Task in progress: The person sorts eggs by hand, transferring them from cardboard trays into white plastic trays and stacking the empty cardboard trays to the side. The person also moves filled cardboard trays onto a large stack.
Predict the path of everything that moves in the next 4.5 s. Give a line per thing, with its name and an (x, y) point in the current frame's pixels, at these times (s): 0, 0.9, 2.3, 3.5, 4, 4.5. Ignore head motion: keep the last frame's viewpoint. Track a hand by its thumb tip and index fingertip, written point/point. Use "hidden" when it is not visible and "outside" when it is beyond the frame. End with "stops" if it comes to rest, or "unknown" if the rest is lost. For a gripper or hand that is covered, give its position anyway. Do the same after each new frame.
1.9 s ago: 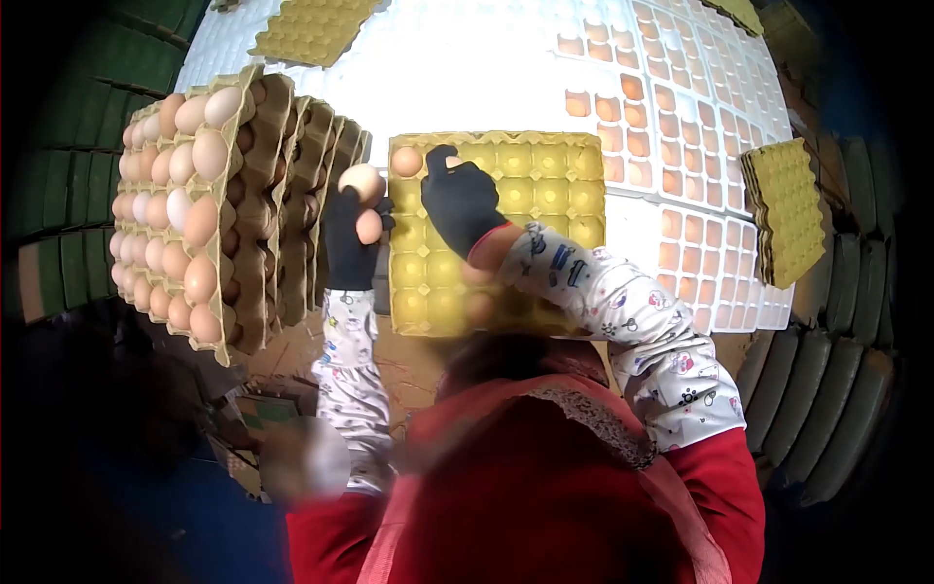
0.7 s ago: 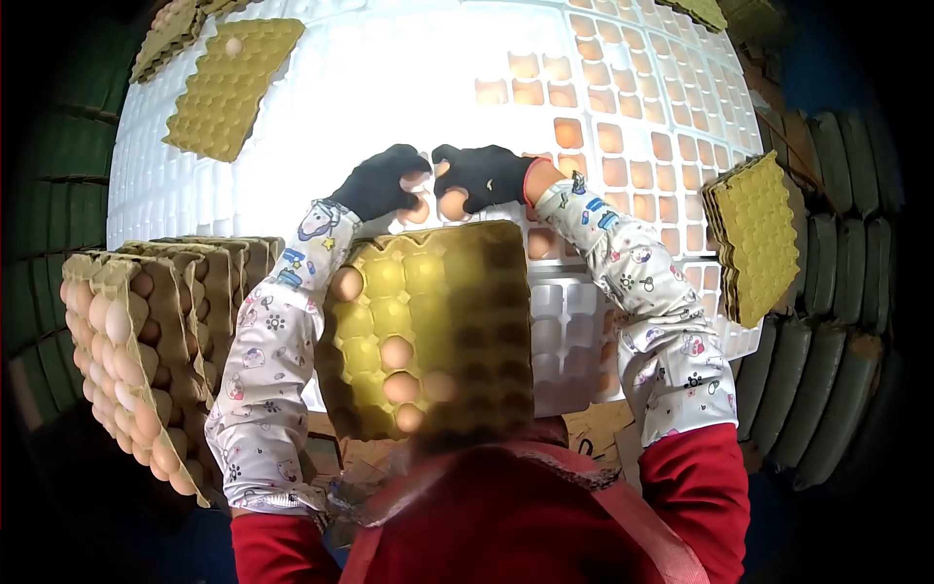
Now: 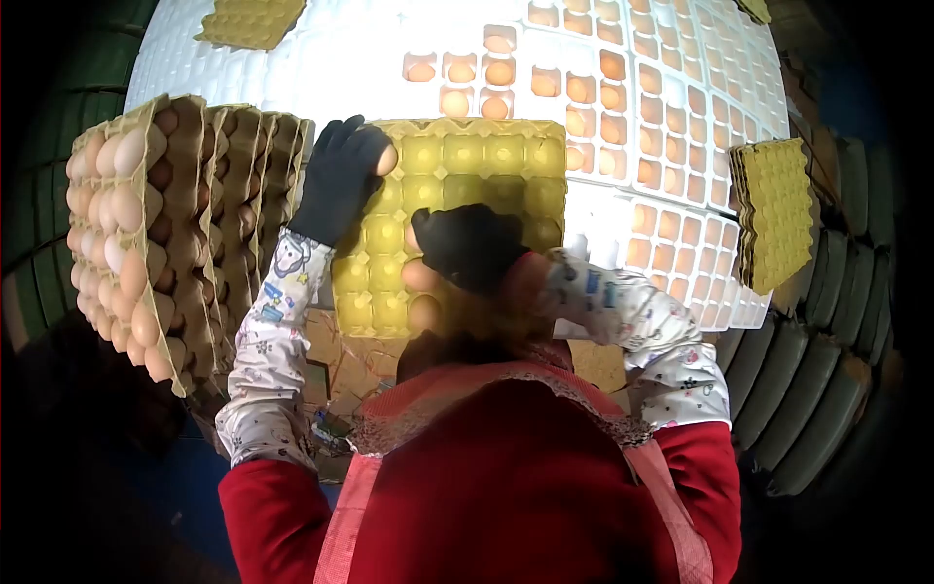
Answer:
yellow cardboard egg tray: (450, 228) (450, 228) (450, 228) (439, 224) (744, 185) (787, 216)
handful of brown eggs: (499, 73) (470, 120) hidden hidden hidden hidden
handful of brown eggs: (417, 237) (472, 263) (607, 59) (578, 42) hidden hidden
handful of brown eggs: (422, 293) (423, 292) (547, 47) (514, 43) hidden hidden
brown egg: (382, 158) (322, 198) hidden hidden hidden hidden
left hand: (374, 176)/(387, 141) (417, 328)/(413, 304) (559, 46)/(554, 28) (341, 261)/(335, 251) (568, 271)/(578, 219) (394, 316)/(382, 293)
right hand: (416, 255)/(421, 239) (456, 280)/(446, 250) (599, 59)/(612, 46) (585, 96)/(582, 91) (775, 309)/(782, 299) (761, 270)/(769, 264)

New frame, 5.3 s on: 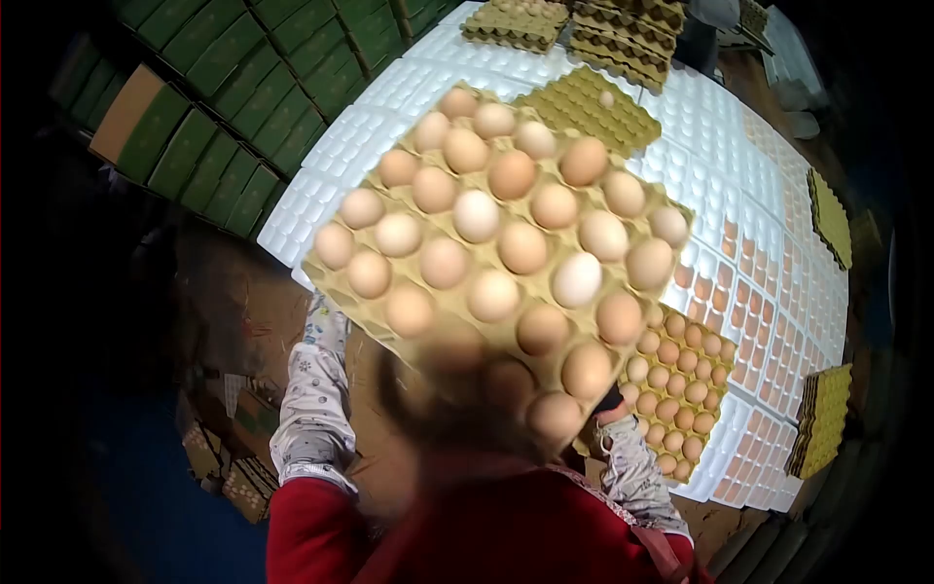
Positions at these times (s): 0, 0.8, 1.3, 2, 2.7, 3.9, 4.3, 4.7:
yellow cardboard egg tray: (674, 391) (674, 391) (674, 391) (674, 391) (662, 391) (547, 299) stops
stack of filled cardboard egg trays: (496, 263) (507, 248) (301, 176) (325, 170) (308, 167) stops
handful of brown eggs: hidden hidden hidden hidden hidden (559, 259) (582, 247) (568, 241)
handful of brown eggs: hidden hidden hidden hidden hidden (503, 250) (505, 245) (494, 208)
left hand: (348, 282)/(350, 280) (347, 229)/(349, 228) (349, 190)/(353, 190) (321, 174)/(324, 171) (631, 385)/(613, 376) (499, 258)/(509, 243) (492, 264)/(506, 244) (501, 226)/(505, 214)
right hand: (592, 346)/(590, 327) (558, 288)/(549, 284) (376, 176)/(382, 169) (608, 253)/(629, 245) (724, 402)/(719, 394) (555, 286)/(559, 278) (576, 250)/(578, 249) (571, 259)/(579, 243)

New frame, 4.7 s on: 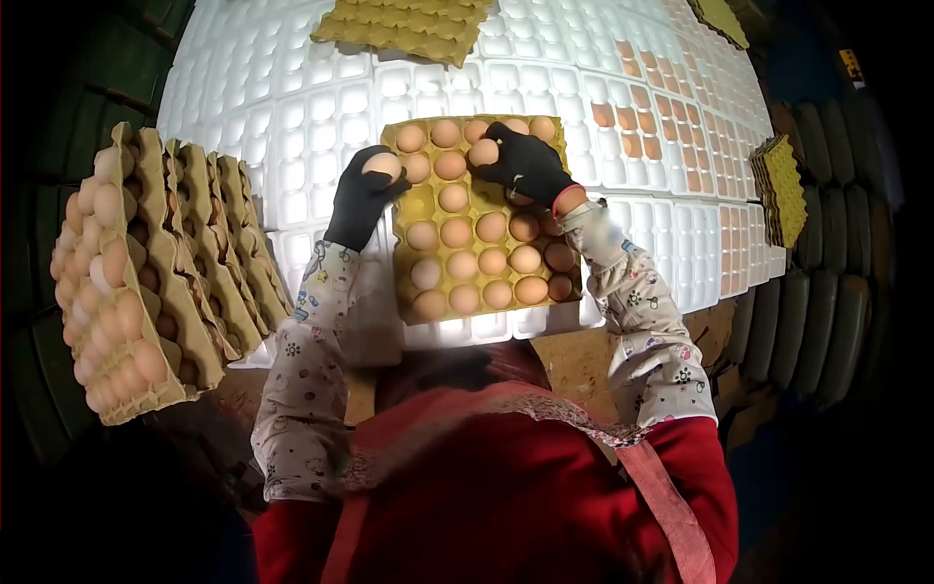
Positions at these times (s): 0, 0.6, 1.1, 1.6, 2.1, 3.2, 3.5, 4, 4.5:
handful of brown eggs: (485, 152) (545, 177) (606, 207) (712, 264) (710, 223) (698, 217) stops
handful of brown eggs: (382, 168) (372, 149) (405, 139) (582, 188) (687, 242) stops
handful of brown eggs: hidden hidden hidden hidden hidden (527, 239) (540, 228) (527, 187) (549, 193)
handful of brown eggs: hidden hidden hidden hidden hidden (560, 256) (576, 227) (588, 195) (600, 198)
left hand: (398, 178)/(392, 160) (394, 141)/(385, 117) (407, 151)/(405, 128) (607, 209)/(604, 179) (701, 239)/(709, 228) (536, 254)/(528, 231) (539, 233)/(533, 230) (529, 196)/(534, 178) (556, 208)/(554, 192)
right hand: (496, 167)/(494, 144) (485, 146)/(484, 126) (614, 199)/(596, 189) (709, 267)/(718, 259) (718, 221)/(719, 214) (567, 265)/(567, 250) (591, 232)/(586, 216) (580, 204)/(576, 184) (586, 205)/(586, 185)

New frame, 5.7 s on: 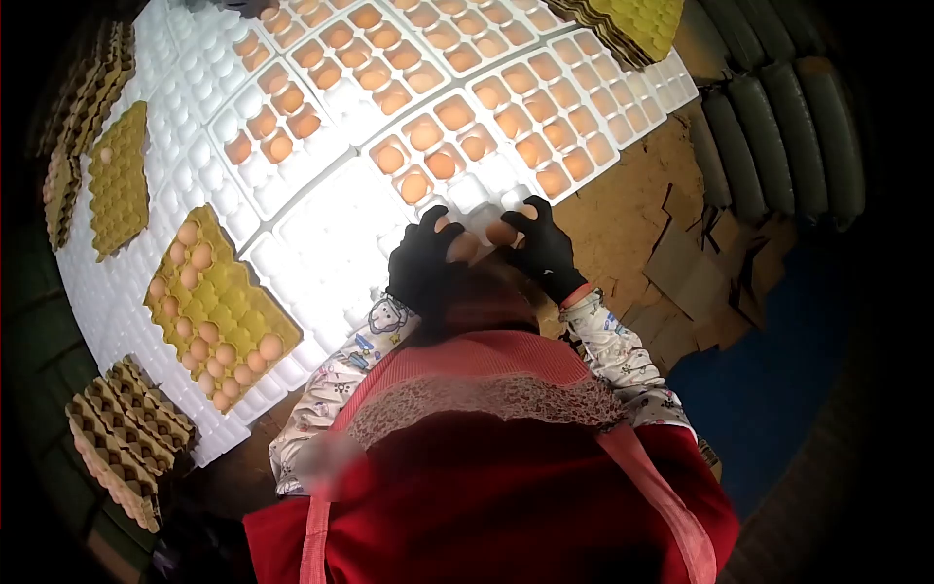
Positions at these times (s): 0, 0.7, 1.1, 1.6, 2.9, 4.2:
handful of brown eggs: (457, 241) (439, 234) hidden hidden hidden hidden
handful of brown eggs: hidden hidden hidden (210, 396) (200, 382) (322, 278)
handful of brown eggs: hidden hidden hidden (227, 357) (194, 370) (385, 273)
large pale egg: hidden hidden hidden hidden (210, 363) (384, 258)
left hand: (462, 262)/(459, 226) (383, 243)/(380, 229) (255, 377)/(238, 361) (212, 408)/(203, 396) (207, 398)/(191, 387) (312, 280)/(304, 258)
right hand: (501, 246)/(505, 215) (431, 198)/(430, 194) (275, 361)/(267, 345) (224, 369)/(219, 354) (206, 388)/(186, 375) (366, 291)/(358, 263)

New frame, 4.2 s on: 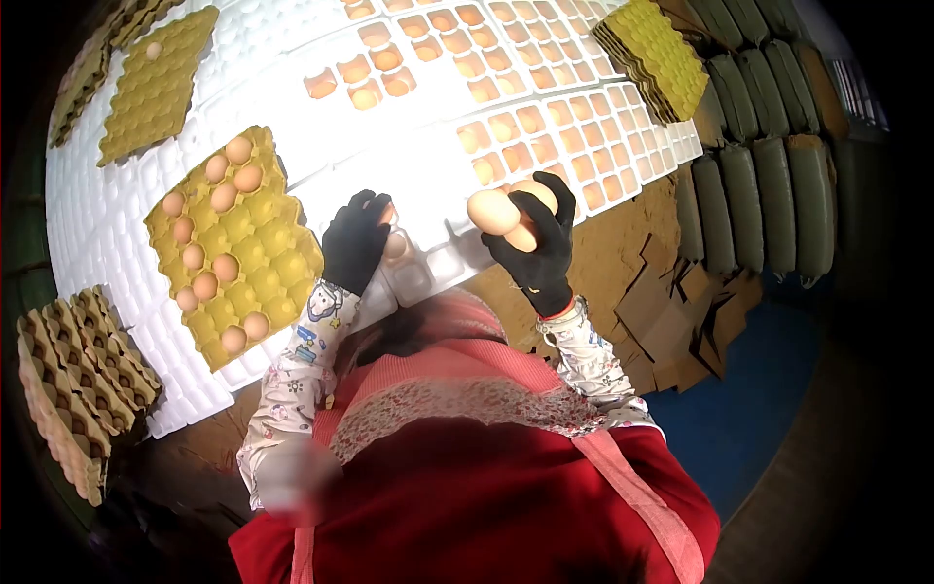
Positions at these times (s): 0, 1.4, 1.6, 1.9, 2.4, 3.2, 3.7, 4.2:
handful of brown eggs: (525, 213) (529, 240) (447, 192) (435, 181) (438, 132) hidden hidden hidden
large pale egg: (493, 212) (486, 252) (231, 194) (134, 183) (165, 101) stops
handful of brown eggs: hidden hidden hidden hidden hidden (182, 290) (178, 305) (158, 265)
handful of brown eggs: hidden hidden hidden hidden hidden (206, 201) (203, 274) (190, 154)
left hand: (386, 227)/(387, 201) (460, 304)/(438, 225) (249, 214)/(230, 185) (140, 182)/(138, 171) (139, 152)/(138, 141) (188, 298)/(175, 280) (188, 316)/(175, 294) (173, 274)/(165, 253)
right hand: (486, 232)/(515, 195) (453, 279)/(473, 224) (440, 196)/(439, 175) (435, 192)/(432, 171) (421, 128)/(433, 116) (219, 200)/(216, 187) (219, 281)/(217, 269) (204, 174)/(205, 164)

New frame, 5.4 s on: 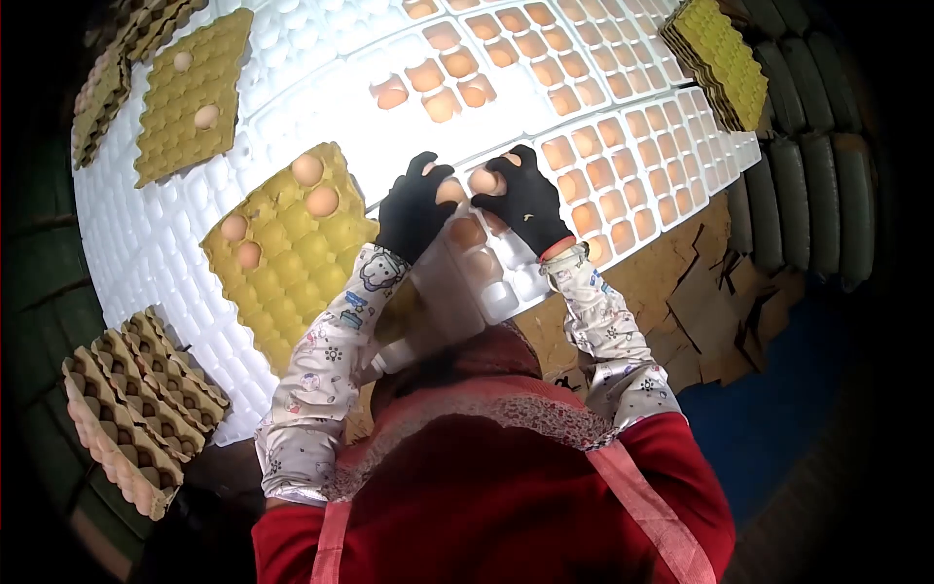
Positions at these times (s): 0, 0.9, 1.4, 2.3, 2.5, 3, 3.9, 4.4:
handful of brown eggs: (241, 242) (246, 252) (210, 265) (283, 364) (296, 377) (259, 386) (533, 286) (543, 273)
handful of brown eggs: (315, 185) (305, 182) (295, 181) (322, 324) (327, 358) (330, 360) (569, 269) (545, 166)
left hand: (448, 206)/(450, 174) (253, 263)/(254, 255) (215, 250)/(210, 239) (319, 384)/(300, 360) (319, 383)/(304, 366) (235, 372)/(254, 358) (523, 294)/(529, 266) (491, 188)/(493, 170)
right hand: (481, 199)/(490, 169) (313, 206)/(308, 201) (292, 172)/(296, 165) (325, 346)/(320, 331) (324, 348)/(318, 338) (327, 360)/(330, 345) (553, 283)/(562, 257) (538, 181)/(546, 145)

